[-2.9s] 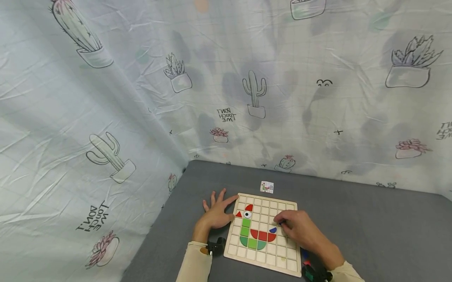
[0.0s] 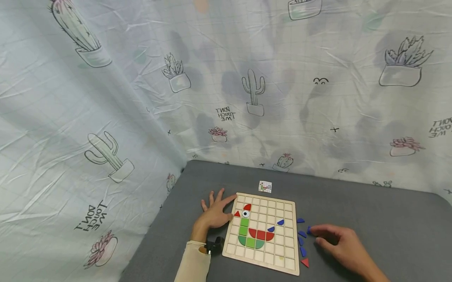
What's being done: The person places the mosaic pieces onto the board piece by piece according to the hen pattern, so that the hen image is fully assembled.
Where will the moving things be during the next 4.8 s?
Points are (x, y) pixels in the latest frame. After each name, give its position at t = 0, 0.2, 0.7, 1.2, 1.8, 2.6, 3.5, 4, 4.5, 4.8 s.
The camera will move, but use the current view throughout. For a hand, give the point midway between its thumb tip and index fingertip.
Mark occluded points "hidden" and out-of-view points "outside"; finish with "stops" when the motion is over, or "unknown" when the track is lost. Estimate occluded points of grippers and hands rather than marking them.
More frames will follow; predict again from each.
blue half-round mosaic piece: (309, 230) (310, 229) (309, 235) (308, 238) (307, 237) (294, 230) (279, 229) stops
right hand: (311, 236) (310, 228) (309, 235) (306, 239) (305, 238) (291, 234) (274, 234) (280, 235) (322, 247) (326, 247)

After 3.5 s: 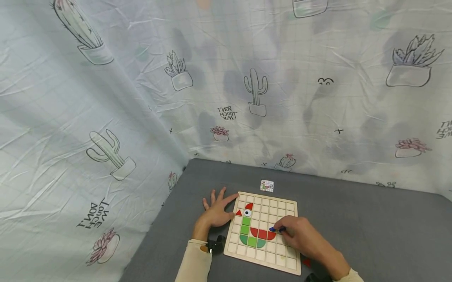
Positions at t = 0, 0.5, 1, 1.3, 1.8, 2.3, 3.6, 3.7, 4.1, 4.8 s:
blue half-round mosaic piece: (302, 220) (302, 220) (302, 220) (302, 220) (302, 220) (301, 219) (281, 238) stops
right hand: (276, 234) (282, 236) (324, 248) (328, 248) (308, 232) (299, 220) (277, 244) stops

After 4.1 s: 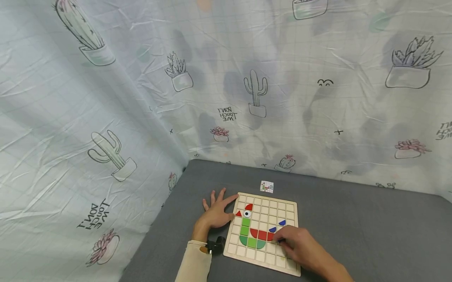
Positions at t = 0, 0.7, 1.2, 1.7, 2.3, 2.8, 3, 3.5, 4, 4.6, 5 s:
blue half-round mosaic piece: (303, 235) (303, 235) (303, 235) (303, 235) (303, 235) (302, 232) (302, 230) (300, 226) (300, 224) (289, 222) (289, 223)
right hand: (275, 246) (276, 247) (309, 249) (332, 253) (306, 246) (303, 239) (301, 234) (298, 228) (299, 225) (287, 224) (287, 225)

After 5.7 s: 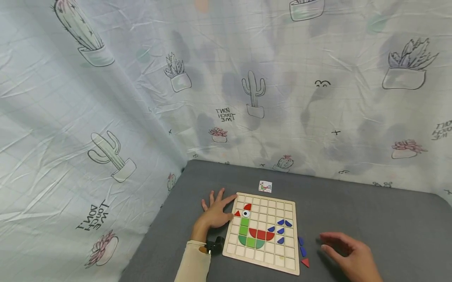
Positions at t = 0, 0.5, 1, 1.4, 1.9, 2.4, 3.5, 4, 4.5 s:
blue half-round mosaic piece: (301, 241) (301, 241) (301, 241) (301, 238) (302, 238) (313, 237) (309, 234) (290, 232) (288, 233)
right hand: (319, 243) (317, 254) (301, 244) (300, 239) (300, 240) (312, 239) (305, 235) (287, 235) (284, 236)

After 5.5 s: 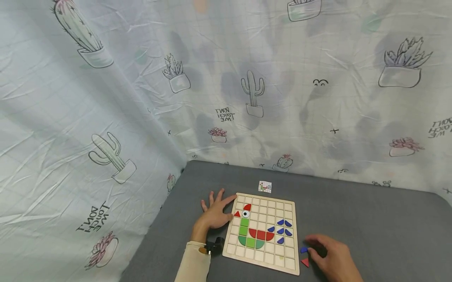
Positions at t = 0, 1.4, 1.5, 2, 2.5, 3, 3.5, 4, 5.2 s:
blue half-round mosaic piece: (304, 250) (300, 242) (297, 241) (288, 240) stops
right hand: (304, 249) (297, 246) (293, 244) (285, 245) (284, 245) (311, 254) (323, 268) (302, 267) (304, 263)

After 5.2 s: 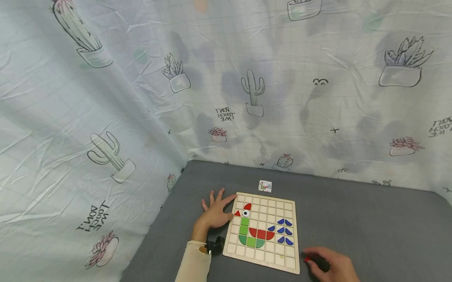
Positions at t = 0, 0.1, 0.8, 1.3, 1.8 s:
red triangle mosaic piece: (307, 259) (303, 254) (251, 251) stops
right hand: (303, 263) (300, 258) (246, 256) stops

